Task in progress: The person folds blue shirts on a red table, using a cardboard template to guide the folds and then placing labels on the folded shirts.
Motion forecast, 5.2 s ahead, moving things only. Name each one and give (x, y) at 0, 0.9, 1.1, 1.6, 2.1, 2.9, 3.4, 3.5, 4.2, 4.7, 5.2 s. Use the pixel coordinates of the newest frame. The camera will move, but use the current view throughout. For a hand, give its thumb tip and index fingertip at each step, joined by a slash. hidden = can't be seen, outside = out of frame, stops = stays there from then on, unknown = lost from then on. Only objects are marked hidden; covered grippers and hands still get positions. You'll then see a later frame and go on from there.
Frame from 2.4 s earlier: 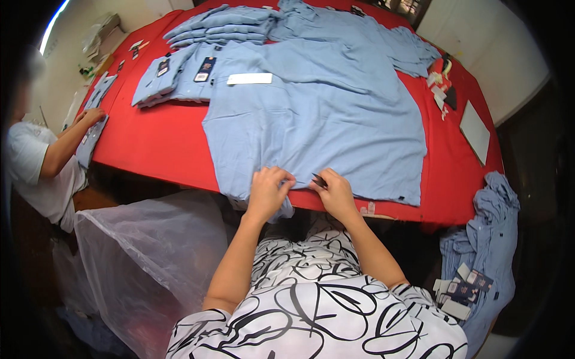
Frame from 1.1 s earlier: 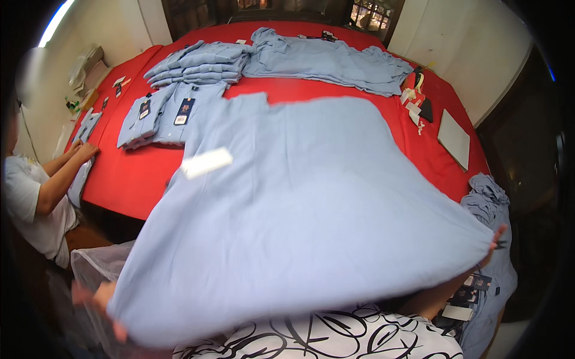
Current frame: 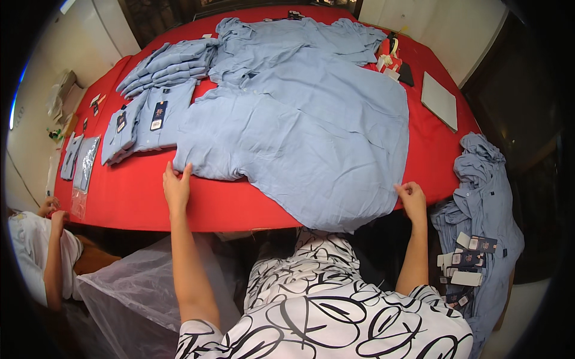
light blue button shirt: (305, 144) (299, 154) (304, 157) (304, 158) (297, 150) (296, 157) (299, 151) stops
black thread snips: hidden hidden hidden (401, 216) (407, 196) (414, 164) (407, 169) stops
navy hang tag: hidden (199, 117) (199, 116) (196, 117) (198, 121) (194, 160) (187, 161) stops
left hand: (190, 167)/(171, 164) (176, 213)/(178, 208) (183, 224)/(184, 220) (179, 225)/(176, 228) (180, 203)/(177, 211) (202, 180)/(200, 173) (208, 67)/(203, 65) (213, 66)/(206, 62) (218, 149)/(211, 141) (216, 135)/(214, 124) (219, 122)/(212, 112)
right hand: (397, 187)/(404, 189) (419, 200)/(423, 202) (419, 202)/(415, 210) (394, 223)/(390, 221) (419, 193)/(423, 198) (412, 164)/(415, 161) (409, 170)/(410, 162) stops

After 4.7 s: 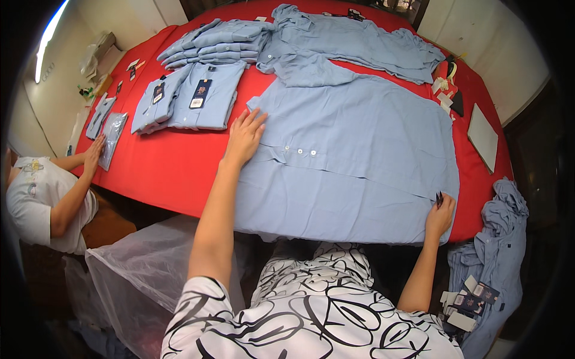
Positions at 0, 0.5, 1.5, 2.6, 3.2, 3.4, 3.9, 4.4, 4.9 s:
light blue button shirt: (349, 162) (347, 162) (349, 162) (357, 162) (361, 163) (360, 166) (342, 157) (347, 158) (339, 163)
black thread snips: (439, 199) (439, 201) (437, 199) (428, 192) (427, 190) (433, 197) hidden hidden hidden
left hand: (260, 127)/(259, 114) (265, 113)/(260, 101) (241, 154)/(237, 152) (234, 142)/(224, 139) (234, 142)/(223, 141) (232, 143)/(228, 139) (198, 166)/(200, 167) (256, 174)/(250, 160) (218, 185)/(207, 181)
right hand: (440, 203)/(443, 195) (440, 204)/(443, 195) (437, 203)/(441, 195) (431, 197)/(433, 195) (431, 197)/(433, 194) (438, 200)/(438, 196) (457, 213)/(457, 211) (442, 236)/(440, 242) (433, 247)/(434, 250)

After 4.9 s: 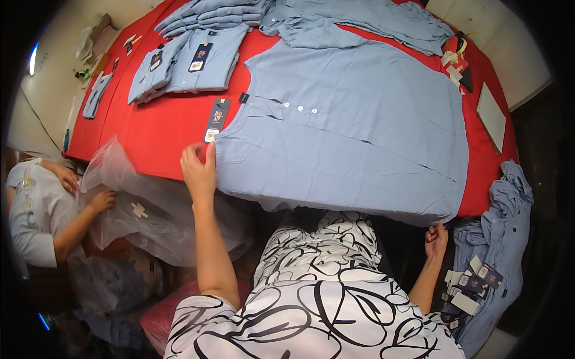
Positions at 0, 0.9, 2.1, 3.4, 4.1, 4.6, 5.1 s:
light blue button shirt: (346, 126) (360, 219) (353, 98) (355, 117) stops
black thread snips: hidden hidden (465, 197) hidden (472, 125) stops
tan cardboard template: (491, 117) (491, 117) (491, 117) (491, 117) (491, 105) (459, 121) (435, 123)
navy hang tag: (217, 120) hidden (241, 83) (215, 124) stops
left hand: (217, 148)/(206, 145) (171, 253)/(184, 230) (223, 149)/(218, 144) (309, 89)/(301, 66) (312, 90)/(301, 67) (305, 86)/(299, 70) (256, 108)/(247, 91)
right hand: (440, 221)/(441, 224) (515, 241)/(514, 237) (455, 193)/(457, 195) (467, 112)/(477, 110) (493, 119)/(494, 117) (470, 159)/(475, 145) (461, 142)/(460, 133)

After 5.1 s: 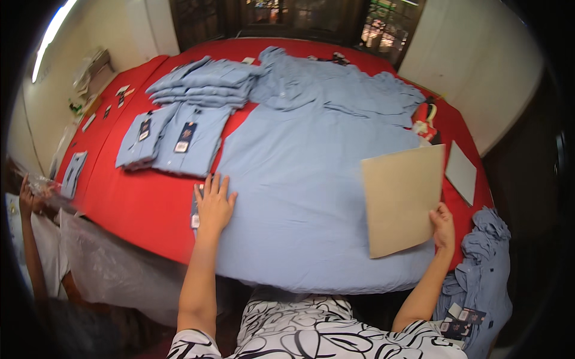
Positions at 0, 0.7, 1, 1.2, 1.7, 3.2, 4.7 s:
light blue button shirt: (314, 197) (314, 197) (314, 197) (314, 197) (314, 197) (328, 201) (318, 211)
tan cardboard template: (403, 199) (256, 183) (258, 189) (250, 189) (261, 191) stops
navy hang tag: (196, 208) (191, 196) (198, 195) (198, 203) stops
left hand: (236, 195)/(228, 178) (192, 208)/(185, 196) (202, 202)/(199, 192) (242, 213)/(237, 199) (253, 213)/(240, 194) (222, 145)/(219, 140) (267, 202)/(255, 186)
right hand: (429, 213)/(428, 205) (284, 156)/(277, 146) (287, 160)/(280, 150) (287, 162)/(280, 151) (395, 198)/(408, 188) (275, 213)/(279, 187) (281, 209)/(283, 183)

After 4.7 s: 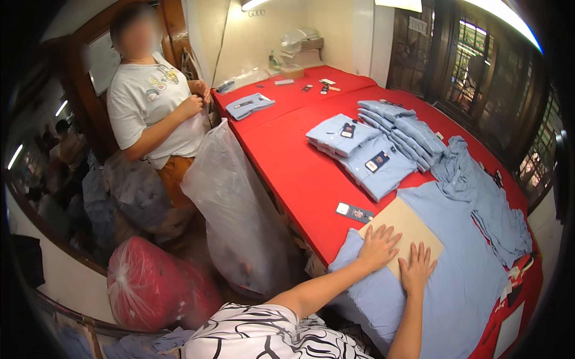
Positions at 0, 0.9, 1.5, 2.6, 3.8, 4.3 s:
light blue button shirt: (440, 274) (440, 274) (440, 274) (440, 274) (419, 284) (414, 293)
right hand: (401, 262)/(415, 246) (432, 290)/(442, 281) (430, 290)/(441, 281) (432, 290)/(442, 283) (421, 213)/(426, 201) (394, 235)/(393, 227)

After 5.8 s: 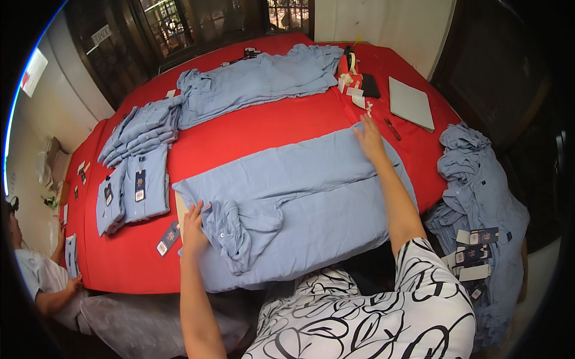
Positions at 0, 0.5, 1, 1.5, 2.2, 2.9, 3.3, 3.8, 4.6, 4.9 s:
light blue button shirt: (301, 211) (300, 207) (293, 207) (285, 204) (264, 224) (279, 207) (286, 213) (289, 208) (276, 190) (285, 181)
left hand: (213, 225)/(208, 207) (207, 225)/(207, 212) (204, 227)/(207, 218) (206, 225)/(210, 210) (207, 226)/(213, 211) (222, 226)/(207, 213) (220, 226)/(205, 218) (199, 213)/(203, 208) (201, 212)/(194, 203) (196, 206)/(192, 200)
right hand: (356, 133)/(362, 120) (369, 140)/(379, 130) (350, 171)/(353, 158) (232, 247)/(227, 237) (258, 254)/(247, 250) (293, 158)/(299, 127) (318, 246)/(313, 243) (271, 279)/(276, 275) (339, 228)/(340, 216) (376, 194)/(378, 189)

